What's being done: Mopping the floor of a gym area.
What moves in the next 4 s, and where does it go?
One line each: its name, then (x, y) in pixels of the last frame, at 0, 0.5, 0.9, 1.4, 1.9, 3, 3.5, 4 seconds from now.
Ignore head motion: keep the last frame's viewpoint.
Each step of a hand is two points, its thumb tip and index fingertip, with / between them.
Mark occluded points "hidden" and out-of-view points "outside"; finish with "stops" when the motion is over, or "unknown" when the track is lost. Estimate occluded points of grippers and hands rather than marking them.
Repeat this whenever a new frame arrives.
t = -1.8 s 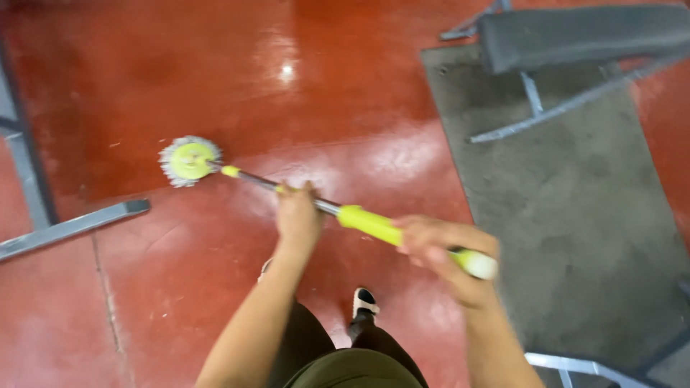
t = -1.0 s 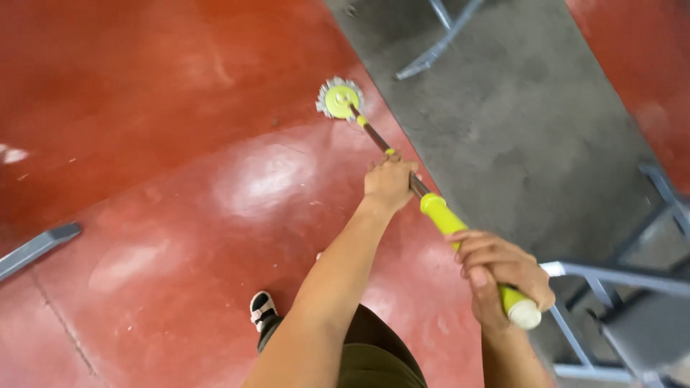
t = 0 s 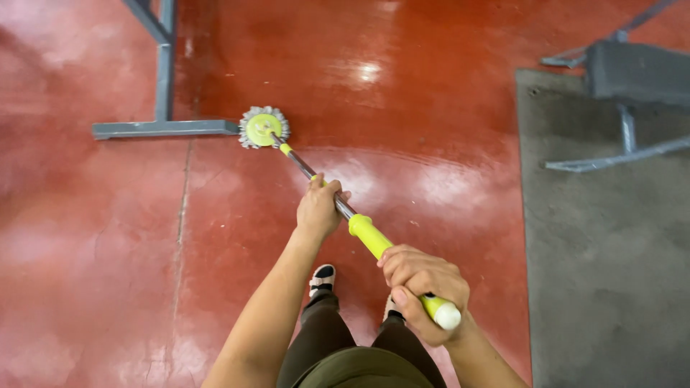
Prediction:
lime-green spin mop with metal shaft: (340, 204) (519, 288) (626, 356) (580, 343) (228, 324) outside outside outside
round grey-white fringed mop pad: (263, 128) (447, 184) (624, 248) (552, 251) (165, 241) (543, 315) (610, 352) (257, 362)
left hand: (346, 195)/(338, 195) (491, 265)/(488, 265) (582, 334)/(578, 328) (540, 311)/(529, 305) (250, 284)/(255, 278) (541, 375)/(550, 366) (573, 387)/(567, 377) (344, 357)/(336, 349)
right hand: (395, 293)/(410, 304) outside outside outside outside outside outside outside

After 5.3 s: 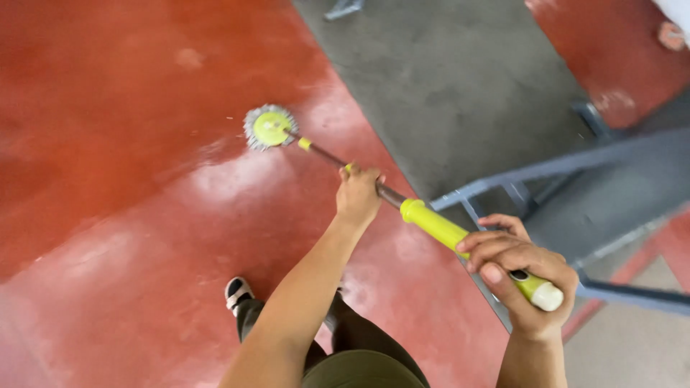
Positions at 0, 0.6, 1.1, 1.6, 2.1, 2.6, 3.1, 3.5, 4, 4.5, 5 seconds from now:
lime-green spin mop with metal shaft: (383, 191) (385, 208) (83, 376) outside (206, 297) (498, 245) (435, 318) outside outside (410, 324) (537, 295)
round grey-white fringed mop pad: (271, 127) (325, 130) outside outside (41, 334) (402, 195) (336, 263) outside outside (275, 360) (466, 240)
left hand: (376, 184)/(379, 181) (385, 198)/(379, 195) (160, 307)/(150, 314) (41, 360)/(20, 342) (228, 271)/(229, 248) (470, 226)/(488, 216) (429, 276)/(416, 286) outside (151, 386)/(136, 374) (367, 291)/(380, 271) (483, 265)/(500, 255)
right hand: (482, 272)/(495, 281) (429, 340)/(451, 325) outside outside (269, 364)/(287, 356) (643, 341)/(668, 362) outside outside outside outside outside

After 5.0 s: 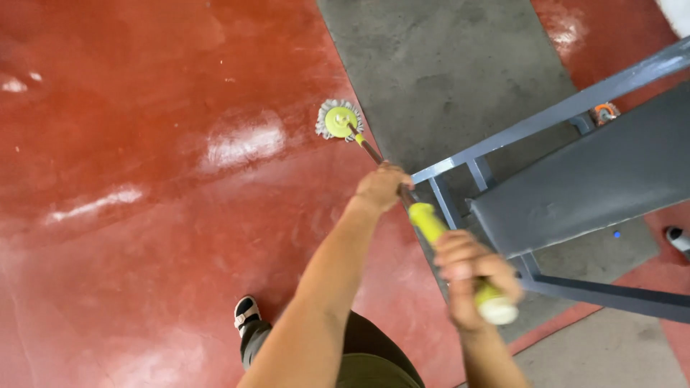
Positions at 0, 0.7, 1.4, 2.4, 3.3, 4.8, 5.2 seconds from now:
lime-green spin mop with metal shaft: (404, 193) (53, 357) (68, 342) (436, 304) outside outside outside
round grey-white fringed mop pad: (340, 121) outside outside (371, 249) outside outside outside
left hand: (390, 194)/(409, 187) (141, 308)/(138, 305) (125, 303)/(121, 295) (429, 269)/(425, 269) outside (442, 387)/(433, 383) outside
right hand: (452, 269)/(452, 278) outside outside outside outside outside outside

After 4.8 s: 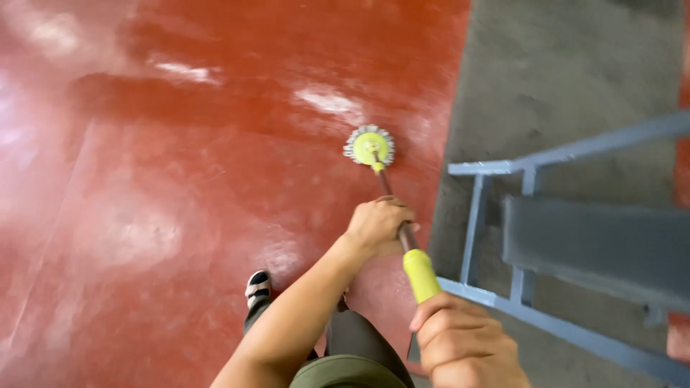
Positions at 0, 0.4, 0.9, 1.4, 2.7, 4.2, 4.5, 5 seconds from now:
lime-green spin mop with metal shaft: (404, 234) (153, 228) (95, 191) (242, 232) (103, 333) outside outside outside
round grey-white fringed mop pad: (370, 147) (76, 132) outside (129, 175) (2, 273) outside outside outside
left hand: (412, 231)/(406, 225) (201, 210)/(196, 212) (136, 209)/(132, 177) (268, 218)/(270, 215) (166, 287)/(163, 286) outside outside (87, 368)/(75, 375)
right hand: (425, 374)/(440, 383) (100, 361)/(150, 361) (68, 262)/(94, 262) (263, 312)/(266, 332) outside outside outside outside

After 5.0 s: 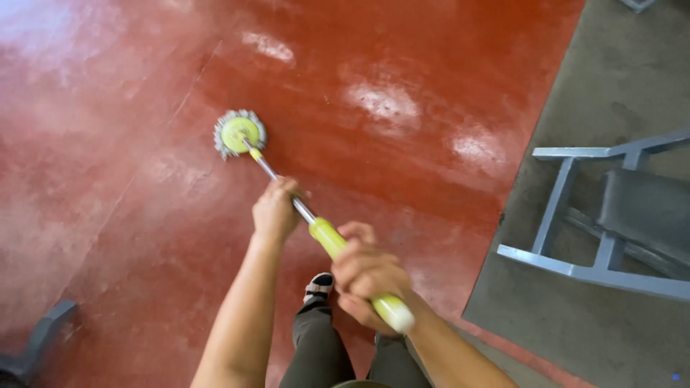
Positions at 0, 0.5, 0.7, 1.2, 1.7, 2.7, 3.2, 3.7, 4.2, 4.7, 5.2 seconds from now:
lime-green spin mop with metal shaft: (301, 208) (286, 199) (361, 255) outside outside (206, 257) (287, 208) (164, 26) outside outside outside
round grey-white fringed mop pad: (239, 134) (205, 129) (277, 188) outside outside (112, 191) (219, 194) (139, 110) (23, 8) (291, 180) (291, 180)
left hand: (304, 197)/(296, 198) (283, 214)/(285, 181) (356, 242)/(347, 235) outside outside (254, 229)/(244, 235) (316, 208)/(314, 196) (120, 94)/(117, 51) outside outside outside
right hand: (338, 295)/(360, 304) (320, 267)/(332, 267) (432, 351)/(438, 354) outside outside outside (258, 227)/(292, 231) (134, 10)/(149, 32) outside outside outside

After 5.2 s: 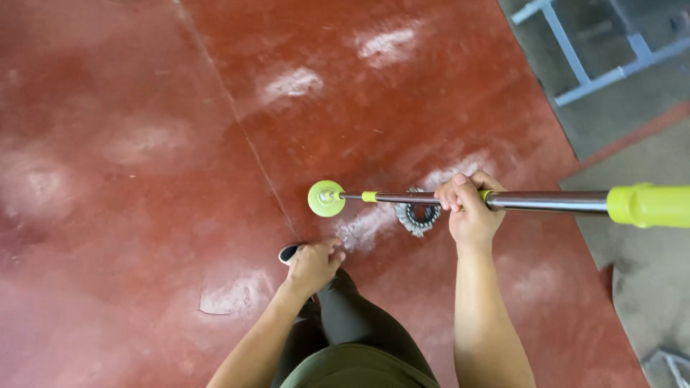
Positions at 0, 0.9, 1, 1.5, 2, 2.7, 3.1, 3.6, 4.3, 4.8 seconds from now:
lime-green spin mop with metal shaft: (485, 199) (654, 291) (666, 291) (661, 273) (647, 259) (621, 268) outside (632, 288) (348, 186) (161, 118)
round grey-white fringed mop pad: (418, 212) (418, 212) (418, 212) (418, 212) (418, 212) (557, 236) (644, 255) (593, 227) (284, 136) (77, 35)
left hand: (340, 257)/(339, 246) (523, 296)/(519, 271) (548, 300)/(540, 270) (555, 293)/(541, 259) (526, 262)/(504, 232) (563, 261)/(569, 237) (626, 280)/(617, 287) (571, 272)/(558, 275) (384, 204)/(370, 204) (228, 165)/(223, 162)
right hand: (456, 176)/(463, 204) (633, 266)/(628, 284) (646, 266)/(641, 283) (637, 253)/(639, 273) (621, 245)/(630, 265) (623, 258)/(630, 273) outside outside (416, 267)/(418, 253) (193, 215)/(195, 208)

